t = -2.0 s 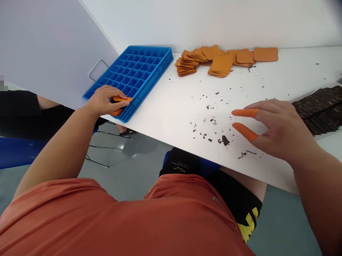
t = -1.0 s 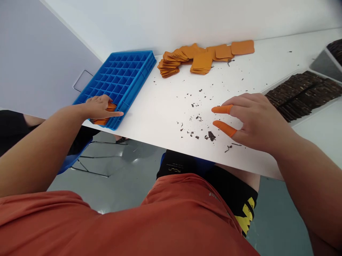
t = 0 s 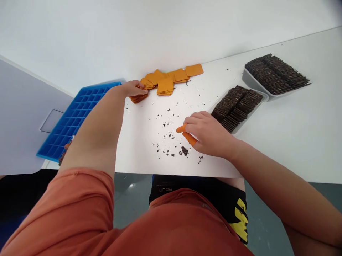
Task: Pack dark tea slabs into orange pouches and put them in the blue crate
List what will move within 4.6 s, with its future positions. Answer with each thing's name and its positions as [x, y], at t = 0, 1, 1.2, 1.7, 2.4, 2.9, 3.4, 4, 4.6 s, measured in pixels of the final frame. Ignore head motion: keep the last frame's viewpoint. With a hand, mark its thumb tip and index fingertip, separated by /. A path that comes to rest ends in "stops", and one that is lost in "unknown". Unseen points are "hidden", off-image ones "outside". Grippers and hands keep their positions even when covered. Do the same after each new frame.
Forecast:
orange pouch: hidden hidden hidden [144, 86] [175, 106] [181, 109] [183, 115] [186, 117] [182, 109]
orange pouch: hidden hidden hidden [144, 85] [176, 102] [182, 105] [183, 112] [181, 116] [155, 102]
left hand: [148, 93]/[143, 88] [151, 97]/[146, 92] [146, 96]/[144, 89] [138, 88]/[138, 88] [163, 102]/[162, 108] [169, 116]/[168, 115] [171, 115]/[172, 114] [179, 122]/[166, 98] [159, 106]/[148, 93]
right hand: [188, 136]/[184, 137] [180, 141]/[179, 135] [179, 140]/[178, 135] [181, 140]/[179, 135] [190, 114]/[190, 101] [194, 109]/[193, 106] [193, 114]/[190, 115] [195, 113]/[193, 113] [195, 108]/[193, 108]

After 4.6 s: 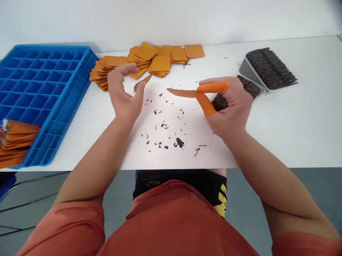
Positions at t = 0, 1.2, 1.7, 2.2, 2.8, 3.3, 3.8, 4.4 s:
orange pouch: [184, 92] [181, 116] [179, 118] [183, 117] [181, 118] [177, 113] [177, 111] [182, 117]
orange pouch: [144, 82] [134, 91] stops
dark tea slab: hidden hidden hidden hidden hidden [217, 99] [227, 88] [192, 120]
left hand: [152, 87]/[136, 67] [199, 131]/[190, 110] [197, 129]/[186, 111] [197, 121]/[188, 107] [198, 129]/[188, 114] [196, 121]/[183, 111] [195, 119]/[183, 111] [196, 130]/[193, 111]
right hand: [201, 92]/[198, 92] [177, 123]/[194, 124] [181, 120]/[181, 117] [190, 125]/[190, 120] [190, 113]/[202, 117] [210, 108]/[220, 114] [220, 89]/[233, 98] [189, 118]/[199, 120]

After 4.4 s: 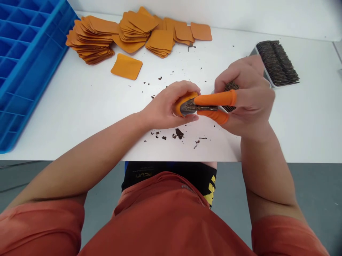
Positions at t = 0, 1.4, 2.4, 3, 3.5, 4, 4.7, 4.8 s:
orange pouch: [185, 105] [186, 108] [184, 102] [185, 105] [183, 111] [188, 112] outside outside
dark tea slab: [199, 107] [193, 110] [192, 102] [190, 109] [191, 110] hidden hidden hidden
left hand: [200, 121]/[198, 99] [193, 117]/[198, 104] [195, 113]/[194, 98] [198, 116]/[197, 100] [199, 121]/[203, 105] [184, 110]/[192, 113] outside outside
right hand: [198, 105]/[204, 109] [192, 114]/[200, 106] [194, 114]/[198, 93] [190, 114]/[195, 106] [194, 111]/[199, 102] [191, 111]/[202, 110] [190, 118]/[191, 103] [190, 116]/[190, 101]

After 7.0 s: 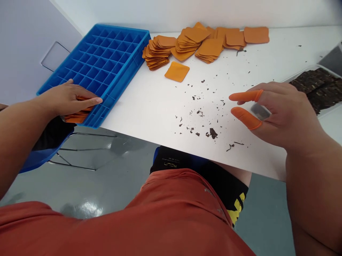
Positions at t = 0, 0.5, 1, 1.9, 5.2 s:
orange pouch: [85, 100] [85, 98] [72, 85] [72, 90] [91, 89]
left hand: [100, 99]/[97, 104] [101, 102]/[97, 104] [86, 90]/[87, 86] [85, 96]/[87, 94] [92, 95]/[100, 92]
right hand: [234, 111]/[232, 102] [233, 112]/[231, 101] [250, 108]/[232, 108] [240, 110]/[231, 110] unknown

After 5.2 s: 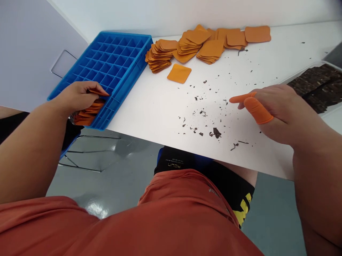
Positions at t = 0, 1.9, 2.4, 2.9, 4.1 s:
orange pouch: [98, 92] [99, 97] [104, 88] stops
orange pouch: [179, 74] [179, 74] [179, 74] [184, 70] [246, 100]
left hand: [98, 99]/[106, 95] [121, 108]/[101, 107] [166, 83]/[155, 66] [193, 71]/[186, 73] [268, 108]/[255, 88]

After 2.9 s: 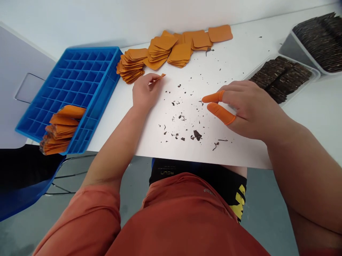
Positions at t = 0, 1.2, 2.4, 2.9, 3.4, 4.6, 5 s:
orange pouch: [158, 79] [213, 104] [209, 107] [205, 107] [204, 105] [206, 102] [206, 102]
left hand: [165, 79]/[160, 80] [233, 110]/[219, 91] [224, 102]/[209, 100] [223, 111]/[206, 102] [228, 113]/[207, 98] [226, 114]/[207, 94] [225, 113]/[210, 96]
right hand: [209, 107]/[205, 108] [200, 112]/[226, 110] [210, 108]/[219, 113] [208, 105]/[215, 105] [257, 80]/[252, 81] unknown

